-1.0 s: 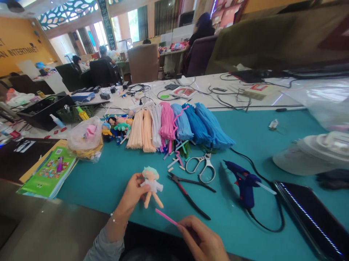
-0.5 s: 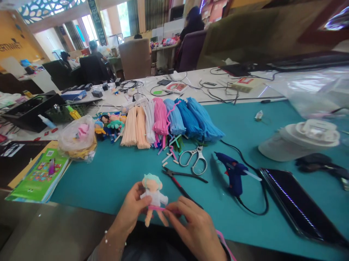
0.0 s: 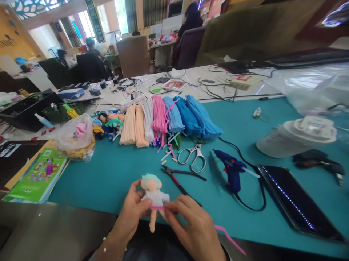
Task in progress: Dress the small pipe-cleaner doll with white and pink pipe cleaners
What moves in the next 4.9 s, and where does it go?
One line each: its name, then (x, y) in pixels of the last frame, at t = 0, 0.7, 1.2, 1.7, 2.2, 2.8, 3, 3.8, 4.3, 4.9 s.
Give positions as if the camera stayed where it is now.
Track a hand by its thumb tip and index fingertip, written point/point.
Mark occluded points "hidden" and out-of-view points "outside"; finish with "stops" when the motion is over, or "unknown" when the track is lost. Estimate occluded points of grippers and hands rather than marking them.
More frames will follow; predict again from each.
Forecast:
small doll with mint hair and white shirt: (155, 198) (157, 202) (159, 205) (159, 206) (160, 206) (156, 204) (155, 203) (144, 190) (146, 195) (152, 200)
pink pipe cleaner: (161, 208) (163, 213) (164, 217) (164, 218) (166, 218) (162, 215) (160, 214) (155, 229) (159, 221) (164, 212)
left hand: (153, 196)/(146, 180) (158, 210)/(147, 178) (157, 212)/(148, 180) (158, 215)/(147, 182) (160, 215)/(154, 187) (159, 217)/(154, 189) (157, 212)/(153, 188) (147, 194)/(137, 178) (149, 199)/(131, 179) (154, 210)/(144, 182)
right hand: (166, 205)/(165, 212) (167, 208)/(170, 216) (169, 210)/(175, 225) (169, 213)/(175, 225) (172, 213)/(178, 219) (162, 210)/(168, 216) (161, 211)/(164, 220) (148, 210)/(143, 202) (155, 216)/(151, 217) (164, 211)/(160, 214)

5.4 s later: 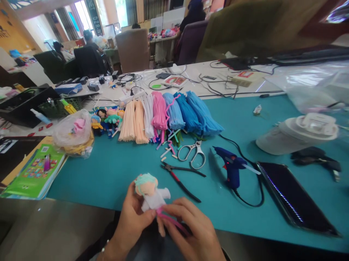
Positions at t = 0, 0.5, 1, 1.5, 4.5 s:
small doll with mint hair and white shirt: (154, 199) (157, 201) (159, 201) (158, 200) (162, 253)
pink pipe cleaner: (171, 220) (160, 215) (160, 215) (163, 215) (175, 249)
left hand: (156, 208)/(144, 177) (155, 209)/(142, 176) (155, 211)/(146, 186) (157, 208)/(146, 184) outside
right hand: (167, 212)/(161, 209) (167, 215)/(161, 216) (168, 214)/(160, 214) (168, 215)/(164, 222) (178, 245)/(169, 250)

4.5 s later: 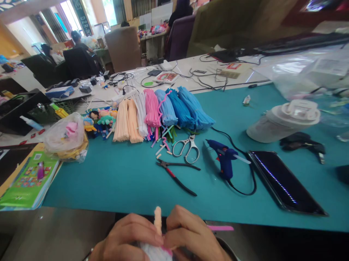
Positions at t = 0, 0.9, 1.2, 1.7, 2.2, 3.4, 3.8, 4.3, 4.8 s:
small doll with mint hair and white shirt: (155, 251) (154, 205) (153, 203) (156, 203) (154, 207) (155, 200) (155, 197) (151, 196) (148, 193)
pink pipe cleaner: (168, 246) (161, 224) (160, 222) (176, 229) (176, 229) (173, 223) (163, 213) stops
left hand: outside (151, 207)/(151, 190) (152, 206)/(150, 188) (150, 212)/(151, 190) (143, 207)/(144, 185) (155, 210)/(153, 198) (154, 203)/(153, 200) (155, 204)/(152, 193) (154, 199)/(150, 189)
right hand: (171, 241)/(163, 247) (159, 209)/(162, 217) (155, 206)/(160, 211) (157, 203)/(164, 209) (159, 210)/(163, 213) (157, 202)/(161, 204) (158, 201)/(162, 206) (155, 199)/(158, 203) (163, 207)/(156, 207)

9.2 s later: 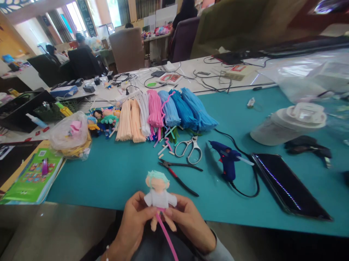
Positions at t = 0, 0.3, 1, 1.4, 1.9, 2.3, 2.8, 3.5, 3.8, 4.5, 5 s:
pink pipe cleaner: (167, 237) (170, 236) (171, 238) (156, 238) (172, 238) (164, 236) (166, 234) (169, 235) (171, 236) stops
left hand: (158, 205)/(148, 206) (158, 210)/(151, 206) (152, 220)/(162, 219) (147, 214)/(158, 213) (152, 220)/(161, 221) (148, 205)/(147, 203) (154, 208)/(153, 208) (155, 210)/(153, 209) (157, 208)/(153, 209) (157, 204)/(154, 205) (158, 203)/(154, 193)
right hand: (162, 207)/(159, 207) (162, 205)/(163, 209) (160, 210)/(164, 209) (158, 207)/(163, 207) (157, 208)/(158, 206) (161, 208)/(157, 204) (159, 206)/(155, 201) (158, 206)/(153, 194) (158, 206)/(153, 194) (158, 205)/(153, 197) (153, 207)/(152, 196)

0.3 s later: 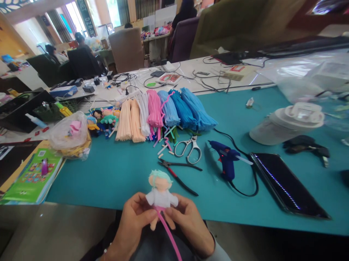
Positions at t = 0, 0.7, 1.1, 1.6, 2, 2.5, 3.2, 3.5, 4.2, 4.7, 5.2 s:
pink pipe cleaner: (170, 236) (171, 237) (156, 237) (172, 237) (163, 235) (166, 234) (169, 235) (171, 235) (172, 235) (173, 236) (176, 232)
left hand: (157, 210)/(150, 205) (152, 219)/(161, 218) (147, 214)/(157, 213) (152, 220)/(161, 220) (148, 205)/(147, 203) (154, 207)/(152, 207) (155, 209)/(153, 208) (157, 208)/(153, 208) (157, 203)/(154, 204) (158, 202)/(153, 192) (156, 196)/(149, 186)
right hand: (161, 204)/(163, 208) (160, 210)/(164, 209) (157, 206)/(163, 207) (156, 207)/(158, 205) (160, 207)/(157, 204) (158, 206)/(155, 200) (158, 205)/(153, 194) (158, 205)/(153, 193) (158, 204)/(153, 196) (153, 207)/(152, 196) (155, 198)/(164, 202)

